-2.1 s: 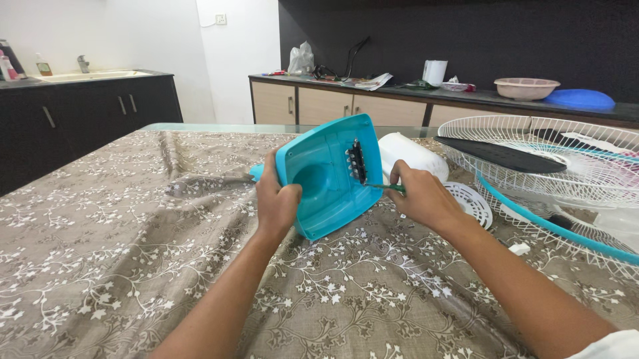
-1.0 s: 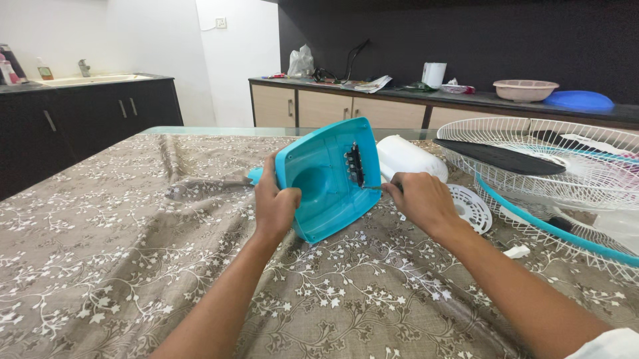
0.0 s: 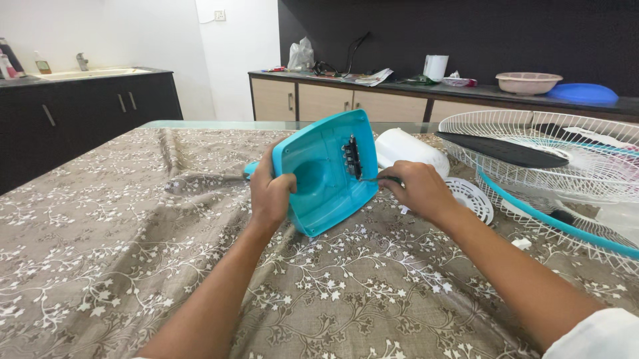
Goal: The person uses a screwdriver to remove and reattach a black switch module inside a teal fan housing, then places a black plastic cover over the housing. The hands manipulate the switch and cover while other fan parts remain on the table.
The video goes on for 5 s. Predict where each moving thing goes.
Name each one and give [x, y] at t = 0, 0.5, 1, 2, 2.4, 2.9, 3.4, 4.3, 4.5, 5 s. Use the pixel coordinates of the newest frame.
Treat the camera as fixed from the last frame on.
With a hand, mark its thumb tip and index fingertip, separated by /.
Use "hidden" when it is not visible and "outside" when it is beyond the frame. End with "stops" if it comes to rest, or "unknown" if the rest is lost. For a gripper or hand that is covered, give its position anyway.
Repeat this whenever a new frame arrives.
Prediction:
teal fan base housing: [326, 173] [324, 173] [322, 172] [328, 172] [319, 179] [327, 177] [336, 193] [335, 179] [327, 175] [328, 176]
green-handled screwdriver: [383, 179] [380, 182] [381, 182] [369, 191] [395, 159] [410, 162] [414, 166] [382, 192] [399, 183] [390, 190]
left hand: [290, 181]/[288, 140] [289, 180]/[289, 142] [289, 181]/[288, 141] [290, 180]/[287, 143] [272, 177]/[276, 150] [265, 161]/[277, 143] [285, 172]/[287, 149] [281, 170]/[285, 143] [271, 170]/[272, 143] [272, 169]/[275, 136]
right hand: [382, 184]/[378, 178] [379, 177]/[382, 180] [381, 186]/[380, 180] [367, 198]/[360, 189] [395, 163]/[398, 163] [381, 182]/[385, 158] [386, 183]/[397, 175] [386, 198]/[386, 198] [394, 189]/[394, 184] [385, 193]/[385, 185]

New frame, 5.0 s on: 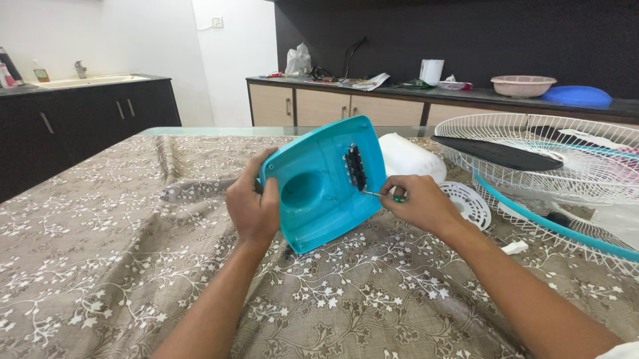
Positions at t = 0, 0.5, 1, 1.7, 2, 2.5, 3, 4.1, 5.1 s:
green-handled screwdriver: [387, 196] [387, 195] [381, 195] [415, 189] [422, 196] [423, 199] [419, 187] [395, 194] [399, 208]
white capacitor with wires: [412, 212] [412, 212] [412, 212] [412, 212] [410, 208] [411, 212] [404, 199] [347, 197] [339, 191]
left hand: [269, 177]/[272, 145] [270, 181]/[274, 151] [271, 183]/[281, 152] [280, 179]/[278, 151] [281, 169]/[278, 157] [287, 163]/[274, 148] [315, 173]/[307, 161] [358, 201]/[353, 178] [348, 198]/[344, 168]
right hand: [382, 200]/[382, 191] [378, 199]/[380, 193] [376, 198]/[376, 194] [410, 203]/[414, 197] [417, 216]/[417, 210] [414, 226]/[426, 210] [406, 210]/[416, 195] [374, 217]/[379, 203] [403, 229]/[404, 224]

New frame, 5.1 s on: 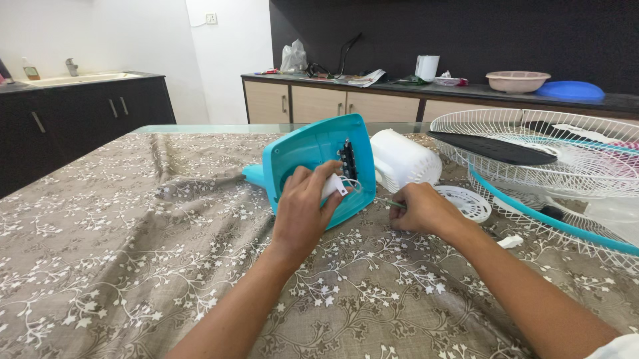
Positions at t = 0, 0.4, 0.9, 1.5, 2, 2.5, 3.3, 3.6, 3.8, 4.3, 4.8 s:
teal fan base housing: [319, 170] [319, 170] [322, 176] [320, 176] [317, 178] [315, 181] [317, 179] [315, 177] [310, 180] [307, 181] [306, 182]
green-handled screwdriver: [393, 203] [395, 203] [394, 204] [394, 184] [388, 188] [389, 188] [390, 188] [390, 188] [387, 194] [383, 195] [387, 190]
white capacitor with wires: [332, 185] [335, 179] [318, 170] [313, 170] [300, 165] [298, 165] [310, 162] [296, 155] [308, 158] [295, 177] [294, 180]
left hand: [342, 193]/[338, 163] [341, 180]/[337, 162] [320, 171]/[318, 153] [312, 168]/[307, 153] [299, 161]/[293, 153] [301, 162]/[295, 156] [316, 166]/[309, 136] [297, 171]/[310, 132] [302, 174]/[302, 136] [302, 179]/[291, 168] [300, 180]/[283, 170]
right hand: [398, 224]/[399, 219] [398, 225]/[396, 219] [399, 224]/[393, 219] [384, 192]/[381, 187] [374, 187]/[374, 187] [374, 191]/[376, 191] [374, 191]/[375, 189] [374, 191]/[376, 190] [370, 194]/[372, 192] [368, 197]/[370, 195] [369, 189]/[374, 184]

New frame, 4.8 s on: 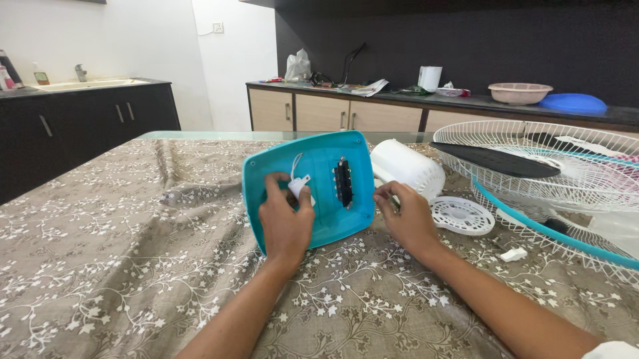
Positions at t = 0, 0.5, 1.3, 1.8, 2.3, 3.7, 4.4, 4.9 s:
green-handled screwdriver: [391, 200] [344, 171] [335, 172] [337, 171] [349, 172] [338, 165] stops
left hand: [305, 190]/[289, 180] [304, 188]/[288, 181] [301, 186]/[287, 183] [306, 187]/[291, 184] [307, 188]/[295, 185] [306, 184]/[296, 179] [304, 178]/[283, 148] [310, 181]/[294, 160]
right hand: [373, 199]/[378, 194] [315, 186]/[321, 178] [309, 182]/[311, 177] [311, 181]/[312, 177] [313, 182]/[316, 180] [311, 177]/[308, 173] stops

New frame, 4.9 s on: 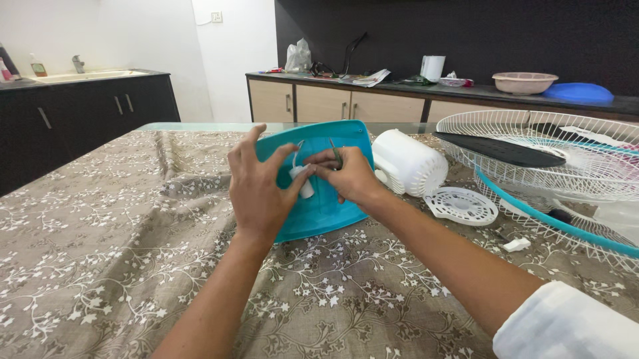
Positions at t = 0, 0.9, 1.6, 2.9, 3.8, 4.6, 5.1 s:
green-handled screwdriver: [336, 156] [341, 154] [346, 159] [346, 165] [340, 171] [339, 170] [333, 166]
left hand: [310, 169]/[293, 147] [316, 197]/[300, 164] stops
right hand: [312, 168]/[308, 165] [313, 167]/[312, 162] [315, 165]/[312, 164] [332, 169]/[346, 160] [344, 180]/[342, 170] [342, 183]/[338, 169] [340, 173]/[334, 163]

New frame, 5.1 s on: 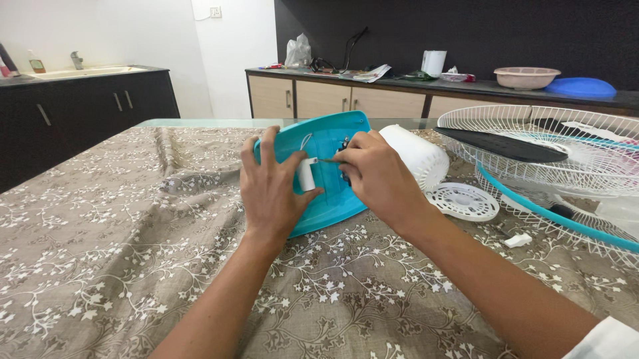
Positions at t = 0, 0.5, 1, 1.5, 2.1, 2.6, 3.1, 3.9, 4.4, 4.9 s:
white capacitor with wires: [307, 175] [307, 175] [306, 175] [305, 176] [304, 175] [303, 174] [304, 174] [303, 173] [299, 169] [299, 156]
left hand: [317, 194]/[303, 158] [316, 195]/[303, 159] [316, 195]/[302, 159] [315, 195]/[302, 160] [314, 195]/[301, 159] [314, 195]/[299, 159] [315, 193]/[301, 156] [315, 193]/[301, 157] [306, 188]/[291, 148] [295, 171]/[294, 149]
right hand: [342, 169]/[335, 159] [331, 172]/[340, 162] [326, 159]/[342, 165] [337, 167]/[337, 154] [325, 159]/[342, 166] [331, 163]/[345, 158] [332, 170]/[343, 156] [324, 162]/[344, 158] stops

